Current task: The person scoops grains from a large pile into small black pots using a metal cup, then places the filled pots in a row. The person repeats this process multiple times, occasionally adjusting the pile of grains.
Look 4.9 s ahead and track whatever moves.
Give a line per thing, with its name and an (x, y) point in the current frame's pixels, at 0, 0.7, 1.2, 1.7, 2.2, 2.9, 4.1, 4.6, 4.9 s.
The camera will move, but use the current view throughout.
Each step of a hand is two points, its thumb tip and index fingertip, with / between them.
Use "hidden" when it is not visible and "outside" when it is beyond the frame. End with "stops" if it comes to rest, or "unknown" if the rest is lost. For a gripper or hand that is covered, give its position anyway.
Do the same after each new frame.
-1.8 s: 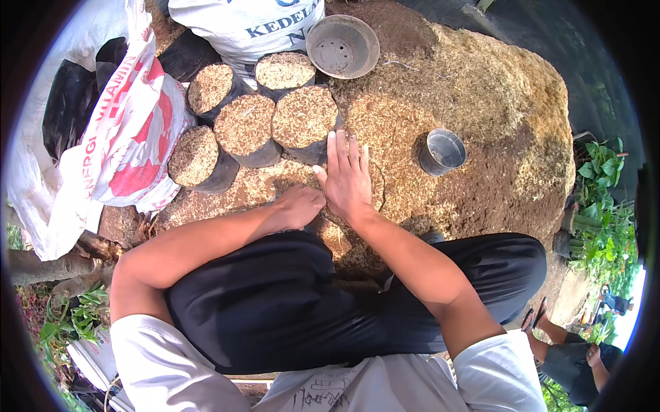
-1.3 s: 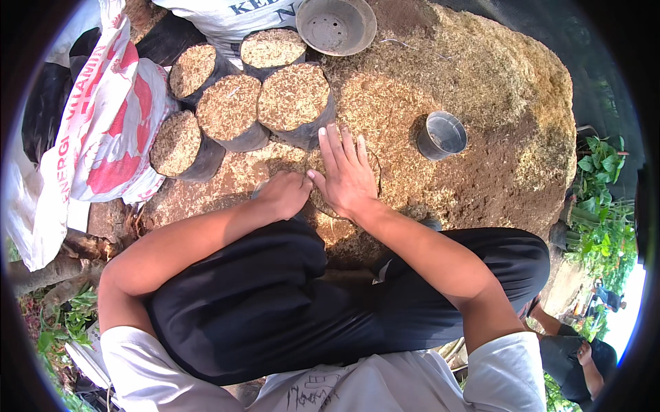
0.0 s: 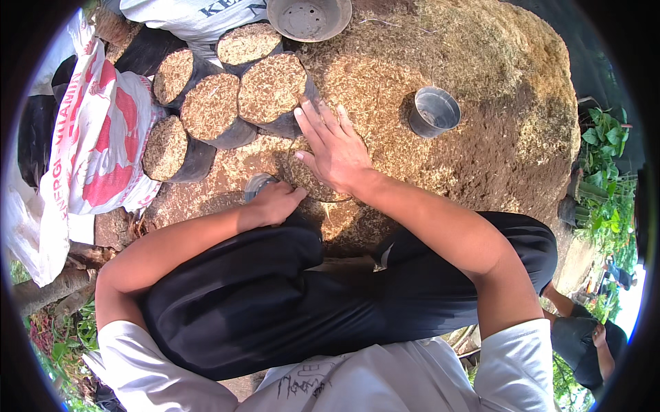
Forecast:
black planter bag filled with husk mix: (322, 171) (322, 172) (332, 169) (323, 170) (330, 167) (333, 167) (336, 167) (334, 163) (339, 166)
left hand: (302, 190)/(292, 208) (310, 196)/(302, 206) (335, 187)/(348, 155) (341, 187)/(353, 161) (323, 160)/(326, 139) (293, 155)/(284, 168) (300, 147)/(294, 155) (304, 153)/(302, 129) (342, 190)/(338, 145)
right hand: (298, 154)/(301, 111) (301, 163)/(306, 120) (364, 167)/(388, 173) (364, 169)/(378, 182) (361, 152)/(372, 153) (318, 205)/(302, 152) (337, 216)/(330, 156) (367, 148)/(367, 125) (367, 162)/(380, 182)

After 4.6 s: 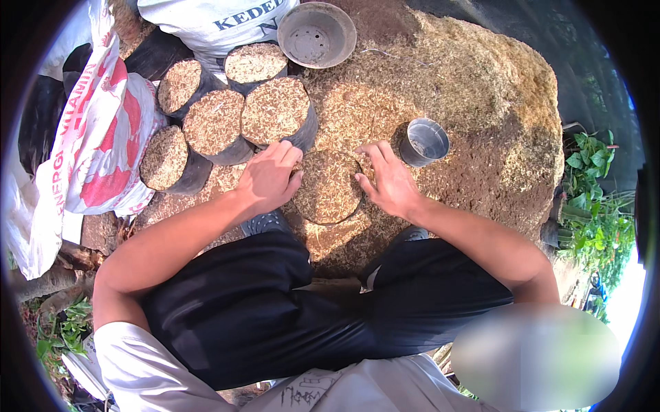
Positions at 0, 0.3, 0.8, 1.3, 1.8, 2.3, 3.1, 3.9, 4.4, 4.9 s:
small gray scoop cup: (424, 142) (424, 142) (424, 142) (424, 142) (424, 142) (424, 142) (424, 142) (420, 122) (418, 127) (400, 134)
left hand: (300, 177)/(300, 153) (334, 214)/(333, 170) (348, 206)/(344, 166) (359, 226)/(363, 178) (353, 240)/(359, 192) (306, 223)/(332, 199) (320, 237)/(341, 215) (376, 143)/(373, 124) (371, 147)/(374, 125) (381, 137)/(391, 118)
right hand: (361, 175)/(361, 152) (359, 188)/(370, 207) (362, 190)/(370, 205) (368, 195)/(372, 209) (367, 193)/(372, 208) (364, 193)/(371, 209) (361, 213)/(339, 180) (438, 132)/(446, 107) (417, 152)/(427, 115) (406, 144)/(414, 126)

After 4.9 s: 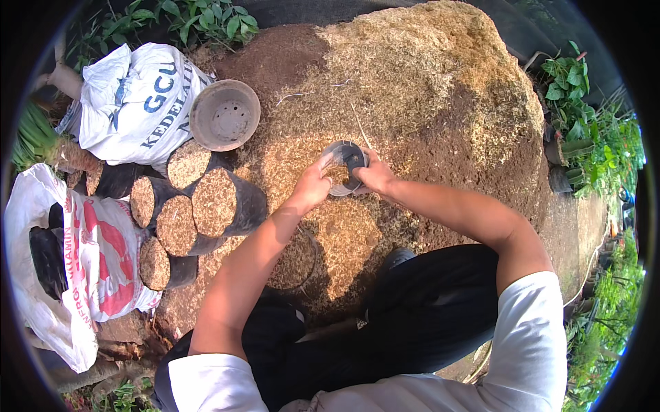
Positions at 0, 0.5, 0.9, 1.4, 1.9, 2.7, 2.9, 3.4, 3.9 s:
black planter bag filled with husk mix: (292, 259) (292, 259) (281, 256) (290, 274) (283, 272) (286, 252) stops
small gray scoop cup: (343, 168) (352, 150) (297, 207) (254, 288) (236, 313) (199, 310) (311, 199) (314, 188) (314, 188)
left hand: (327, 180)/(331, 155) (292, 175)/(297, 164) (251, 241)/(246, 230) (265, 267)/(255, 268) (267, 267)/(259, 266) (269, 271)/(269, 258) (265, 262)/(258, 250) (254, 254)/(253, 262) (258, 263)/(255, 271)
right hand: (355, 175)/(359, 150) (370, 152)/(362, 128) (345, 199)/(315, 150) (327, 262)/(266, 244) (330, 263)/(265, 248) (311, 219)/(278, 169) (352, 163)/(373, 115) (311, 233)/(334, 246) (314, 233)/(333, 239)

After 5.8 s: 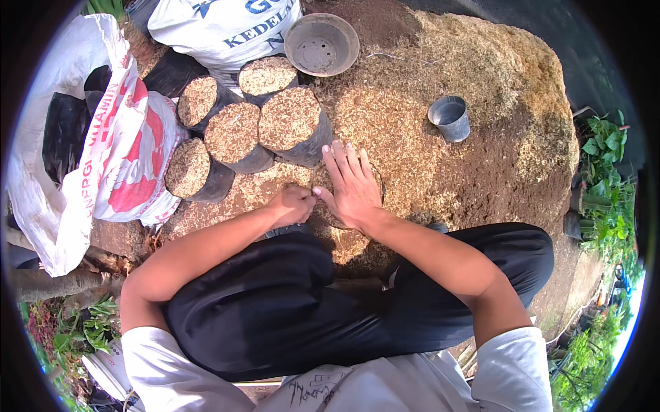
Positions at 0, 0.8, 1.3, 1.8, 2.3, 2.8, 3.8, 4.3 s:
black planter bag filled with husk mix: (346, 196) (347, 186) (343, 188) (346, 186) (287, 181) (169, 237) (163, 220) (159, 218)
left hand: (313, 197)/(304, 213) (300, 200)/(297, 215) (314, 183)/(301, 196) (316, 179)/(311, 190) (255, 191)/(251, 211) (152, 260)/(163, 274) (173, 230)/(155, 221) (191, 229)/(165, 218)
right hand: (315, 185)/(328, 144) (293, 174)/(310, 135) (346, 166)/(351, 130) (376, 177)/(391, 189) (320, 151)/(337, 166) (177, 192)/(193, 200) (184, 232)/(164, 213) (189, 217)/(170, 208)

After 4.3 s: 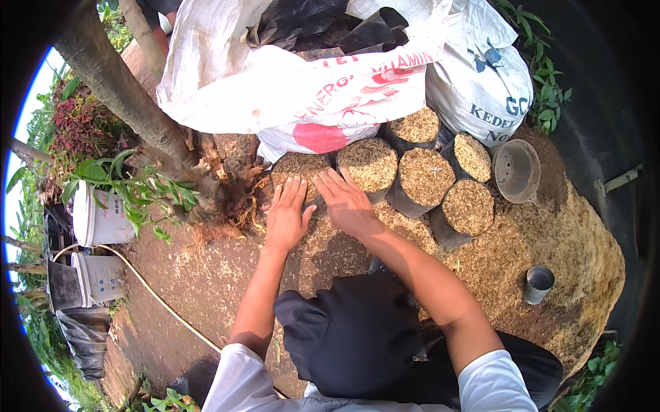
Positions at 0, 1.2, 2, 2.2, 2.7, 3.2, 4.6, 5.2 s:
left hand: (316, 208)/(302, 177) (457, 228)/(458, 215) (543, 203)/(536, 232) (544, 200)/(538, 227) (513, 199)/(512, 195) (506, 182)/(508, 176) (537, 210)/(537, 197) (368, 120)/(359, 100)
right hand: (328, 199)/(319, 176) (501, 232)/(497, 212) (549, 221)/(549, 210) (538, 229)/(544, 219) (522, 248)/(531, 229) (518, 255)/(532, 235) (541, 220)/(542, 209) (397, 50)/(404, 35)

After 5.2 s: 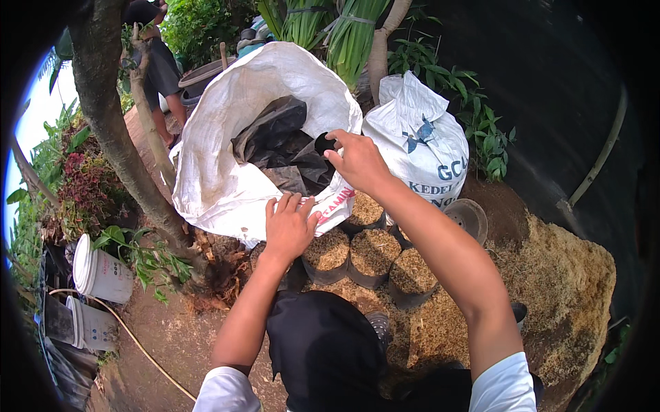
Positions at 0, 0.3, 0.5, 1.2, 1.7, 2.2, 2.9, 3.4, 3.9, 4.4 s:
empty black plastic planter bag: (315, 160) (307, 163) (310, 136) (287, 148) (305, 169) (454, 256) (494, 261) (485, 286) (476, 296) (476, 301)
left hand: (315, 214)/(309, 198) (319, 220)/(314, 203) (318, 208)/(307, 188) (252, 135)/(245, 129) (241, 135)/(247, 130) (445, 196)/(448, 198) (483, 228)/(469, 234) (459, 277)/(449, 276) (468, 288)/(451, 296) (469, 309)/(467, 302)
right hand: (329, 157)/(336, 141) (316, 161)/(331, 157) (337, 134)/(343, 139) (314, 132)/(321, 138) (351, 158)/(368, 116) (476, 252)/(484, 224) (496, 287)/(500, 275) (512, 296)/(519, 297) (470, 300)/(470, 293) (455, 327)/(466, 309)

